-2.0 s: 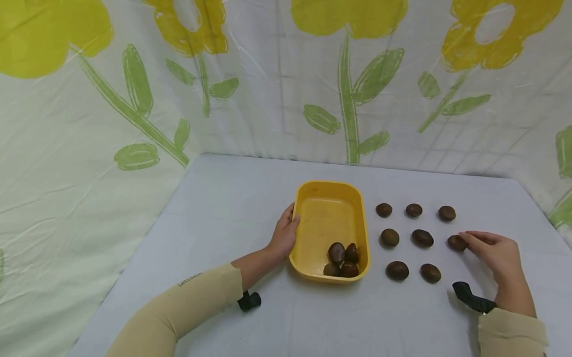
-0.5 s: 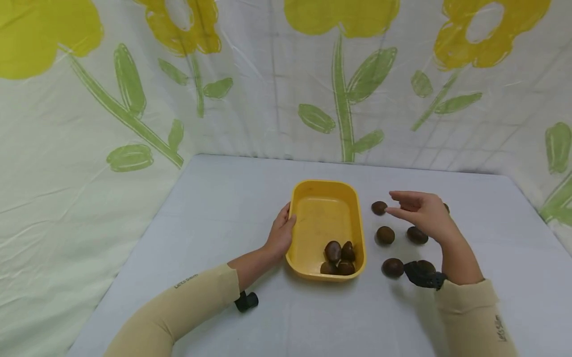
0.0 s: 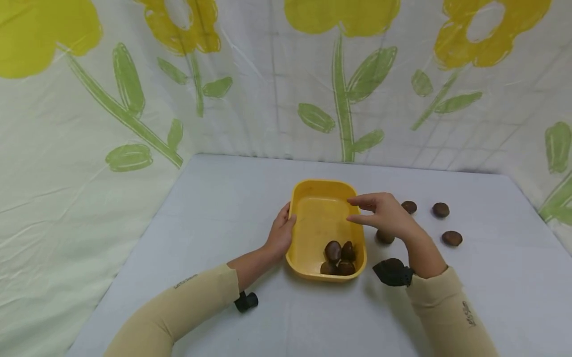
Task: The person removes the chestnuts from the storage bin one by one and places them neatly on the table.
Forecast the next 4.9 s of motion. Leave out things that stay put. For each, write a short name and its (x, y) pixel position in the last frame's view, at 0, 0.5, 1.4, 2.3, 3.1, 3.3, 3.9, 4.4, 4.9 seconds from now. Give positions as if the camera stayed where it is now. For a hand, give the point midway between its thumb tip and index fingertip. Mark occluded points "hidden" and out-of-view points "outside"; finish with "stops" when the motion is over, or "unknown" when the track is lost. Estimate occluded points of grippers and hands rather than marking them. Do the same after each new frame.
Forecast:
brown chestnut: (333, 251) (333, 251) (331, 251) (353, 236) (411, 236) (429, 241) (462, 267) (461, 272) (464, 274)
right hand: (343, 211) (320, 216) (325, 252) (348, 234) (410, 234) (428, 241) (460, 265) (460, 268) (463, 271)

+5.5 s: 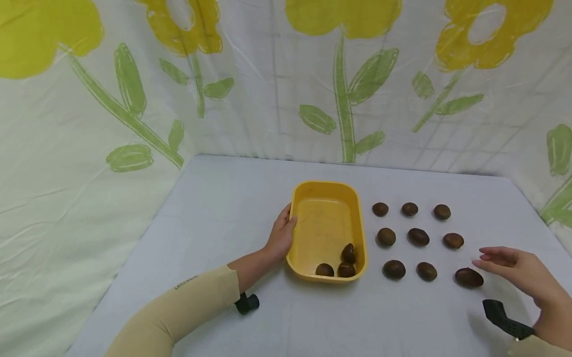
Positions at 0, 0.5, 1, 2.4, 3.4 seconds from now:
right hand: (475, 255) (431, 224) (360, 218) (320, 272) (323, 265)

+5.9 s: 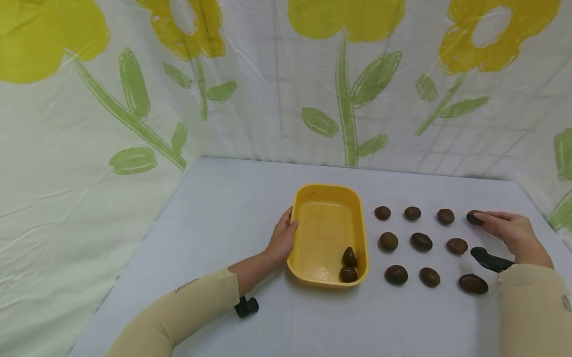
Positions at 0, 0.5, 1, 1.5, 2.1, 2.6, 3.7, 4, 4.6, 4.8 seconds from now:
brown chestnut: (349, 258) (349, 258) (349, 258) (349, 258) (349, 258) (349, 258) (349, 258) (349, 258) (344, 257) (327, 254)

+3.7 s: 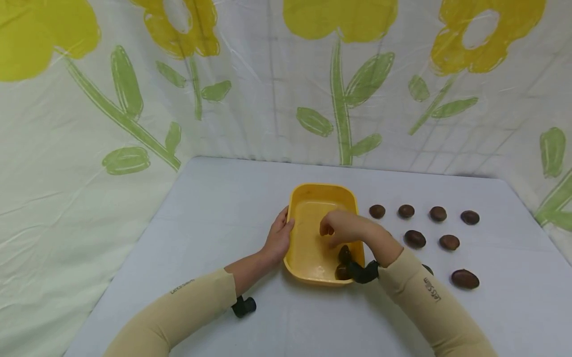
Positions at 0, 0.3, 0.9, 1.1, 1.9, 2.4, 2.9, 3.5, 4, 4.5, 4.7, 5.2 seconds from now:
brown chestnut: (345, 256) (345, 256) (340, 255) (324, 253) (327, 248) (358, 236) (396, 230) (443, 234) (473, 237) (488, 245) (489, 247) (480, 252)
right hand: (321, 241) (329, 249) (332, 255) (324, 254) (320, 250) (351, 236) (390, 228) (442, 231) (470, 234) (480, 243) (483, 243) (471, 245)

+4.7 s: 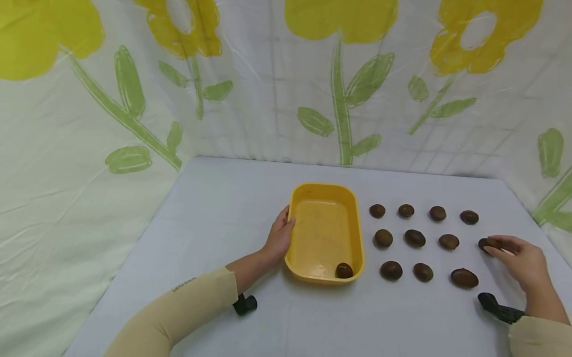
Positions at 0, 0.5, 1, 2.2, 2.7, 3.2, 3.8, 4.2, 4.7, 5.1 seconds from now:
brown chestnut: (344, 271) (344, 271) (344, 271) (344, 271) (344, 271) (344, 271) (343, 269) (343, 268) (332, 263) (329, 244)
right hand: (482, 242) (471, 245) (473, 234) (366, 205) (324, 225) (311, 234) (331, 263) (337, 273) (328, 264) (323, 244)

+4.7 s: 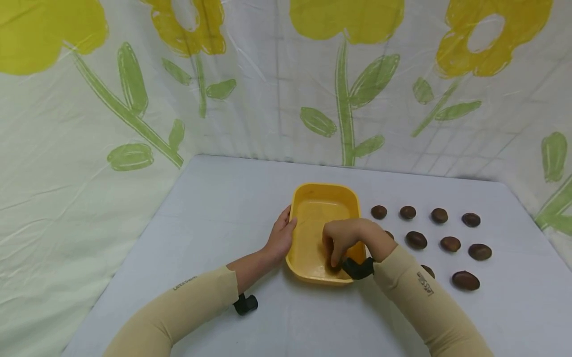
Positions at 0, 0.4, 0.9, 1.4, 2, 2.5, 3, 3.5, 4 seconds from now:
brown chestnut: (333, 264) (330, 245) (366, 220) (429, 223) (483, 240) (486, 258) (492, 271) (498, 287) hidden
right hand: (330, 265) (325, 245) (364, 221) (428, 222) (486, 240) (488, 259) (491, 268) (496, 284) unknown

